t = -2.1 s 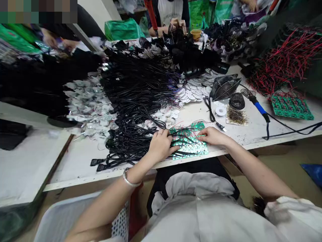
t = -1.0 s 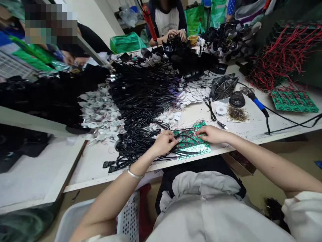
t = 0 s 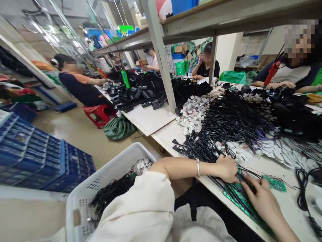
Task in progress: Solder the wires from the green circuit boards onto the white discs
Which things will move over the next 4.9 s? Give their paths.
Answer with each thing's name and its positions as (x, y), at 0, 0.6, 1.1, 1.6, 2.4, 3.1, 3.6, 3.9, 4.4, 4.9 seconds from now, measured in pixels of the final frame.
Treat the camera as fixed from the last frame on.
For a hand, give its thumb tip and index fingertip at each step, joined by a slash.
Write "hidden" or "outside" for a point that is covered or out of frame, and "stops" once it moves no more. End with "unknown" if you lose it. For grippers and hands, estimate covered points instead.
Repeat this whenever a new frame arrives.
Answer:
green circuit boards with black cables: (238, 188) (241, 193) (241, 196) (241, 193) (239, 182) (242, 183) (245, 185) (246, 186) (247, 186) (250, 190)
left hand: (243, 183)/(234, 174) (241, 176)/(238, 178) (237, 182)/(235, 186) (242, 183)/(238, 180) (237, 175)/(235, 175) (240, 173)/(236, 171) (247, 181)/(244, 178) (248, 181)/(242, 179) (247, 181)/(244, 178) (257, 191)/(254, 186)
right hand: (245, 182)/(245, 178) (244, 184)/(246, 183) (244, 184)/(247, 184) (247, 189)/(256, 195) (243, 179)/(249, 187) (246, 181)/(247, 183) (248, 183)/(248, 184) (250, 182)/(248, 182) (253, 186)/(251, 176) (257, 193)/(258, 190)

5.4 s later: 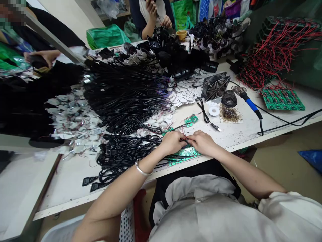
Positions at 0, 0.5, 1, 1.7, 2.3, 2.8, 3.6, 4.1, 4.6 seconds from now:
left hand: (185, 142)/(187, 141) (184, 141)/(185, 139) (184, 140)/(184, 133) (195, 143)/(192, 144) (193, 139)/(190, 142) (166, 151)/(163, 156) (174, 165)/(173, 160) (178, 165)/(170, 157) (172, 157)/(165, 154)
right hand: (188, 140)/(186, 138) (189, 140)/(186, 139) (194, 140)/(191, 129) (194, 140)/(193, 143) (193, 136)/(192, 139) (200, 144)/(202, 146) (195, 147)/(200, 147) (192, 152)/(193, 152) (195, 152)/(193, 151)

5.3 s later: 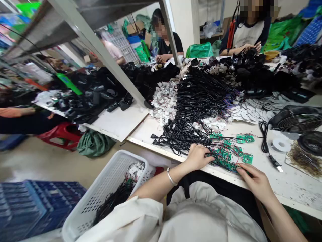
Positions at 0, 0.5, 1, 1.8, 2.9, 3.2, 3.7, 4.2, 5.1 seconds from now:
green circuit boards with black cables: (222, 154) (224, 158) (226, 158) (230, 153) (227, 155) (227, 158) (228, 158) (229, 156) (227, 155)
left hand: (215, 161)/(209, 158) (217, 162)/(211, 159) (216, 160)/(211, 161) (226, 162)/(224, 160) (223, 161)/(221, 162) (224, 165)/(223, 164) (224, 166)/(223, 165) (224, 165)/(224, 163) (225, 164)/(222, 162)

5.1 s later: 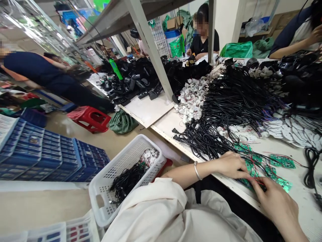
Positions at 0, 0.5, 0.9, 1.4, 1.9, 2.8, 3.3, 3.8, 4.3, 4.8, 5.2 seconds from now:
green circuit boards with black cables: (253, 169) (254, 167) (255, 167) (253, 165) (251, 161) (257, 166) (261, 170) (259, 166) (260, 168) (262, 169) (267, 171)
left hand: (250, 179)/(245, 175) (253, 179)/(246, 173) (251, 179)/(250, 173) (248, 174)/(248, 173) (246, 169)/(243, 171) (257, 183)/(255, 178) (261, 186)/(257, 179) (260, 181)/(253, 179) (260, 181)/(253, 177) (258, 177)/(249, 174) (266, 180)/(269, 174)
right hand: (252, 178)/(255, 182) (254, 176)/(258, 182) (255, 178)/(259, 182) (256, 177)/(256, 179) (255, 173)/(255, 177) (259, 182)/(255, 177) (262, 189)/(259, 182) (263, 187)/(260, 178) (263, 184)/(261, 178) (262, 179)/(264, 170) (278, 187)/(272, 180)

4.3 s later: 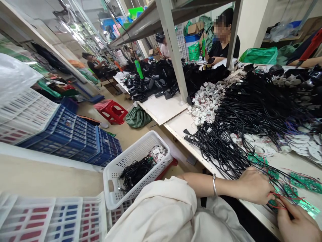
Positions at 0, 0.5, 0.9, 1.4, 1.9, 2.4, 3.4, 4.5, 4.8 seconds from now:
green circuit boards with black cables: (277, 184) (279, 186) (280, 187) (275, 182) (275, 181) (277, 182) (241, 166) (264, 145) (266, 151)
left hand: (276, 198)/(268, 193) (275, 194)/(264, 189) (284, 199)/(288, 193) (284, 199)/(280, 198) (281, 196)/(277, 195) (282, 195)/(275, 194) (214, 159)/(238, 147) (248, 130)/(268, 126) (239, 169)/(253, 169)
right hand: (280, 203)/(276, 196) (279, 197)/(282, 188) (299, 209)/(291, 200) (289, 201)/(281, 199) (291, 201)/(281, 198) (292, 198)/(281, 196) (239, 187)/(246, 165) (268, 146)/(271, 142) (306, 153)/(321, 138)

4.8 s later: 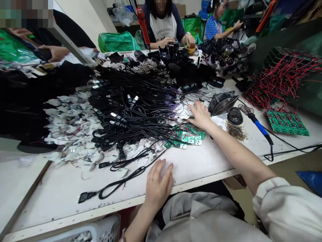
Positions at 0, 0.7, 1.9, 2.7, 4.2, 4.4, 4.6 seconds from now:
bunch of white discs: (186, 110) (184, 108) (191, 103) (211, 147) (215, 145) stops
left hand: (167, 173)/(172, 165) (170, 172)/(177, 169) (175, 171)/(176, 168) (191, 174)/(193, 171) unknown
right hand: (190, 118)/(189, 104) (188, 112)/(183, 104) (196, 108)/(194, 98) (219, 150)/(210, 146) (222, 150)/(212, 143) (222, 150)/(211, 142) (223, 159)/(214, 144)

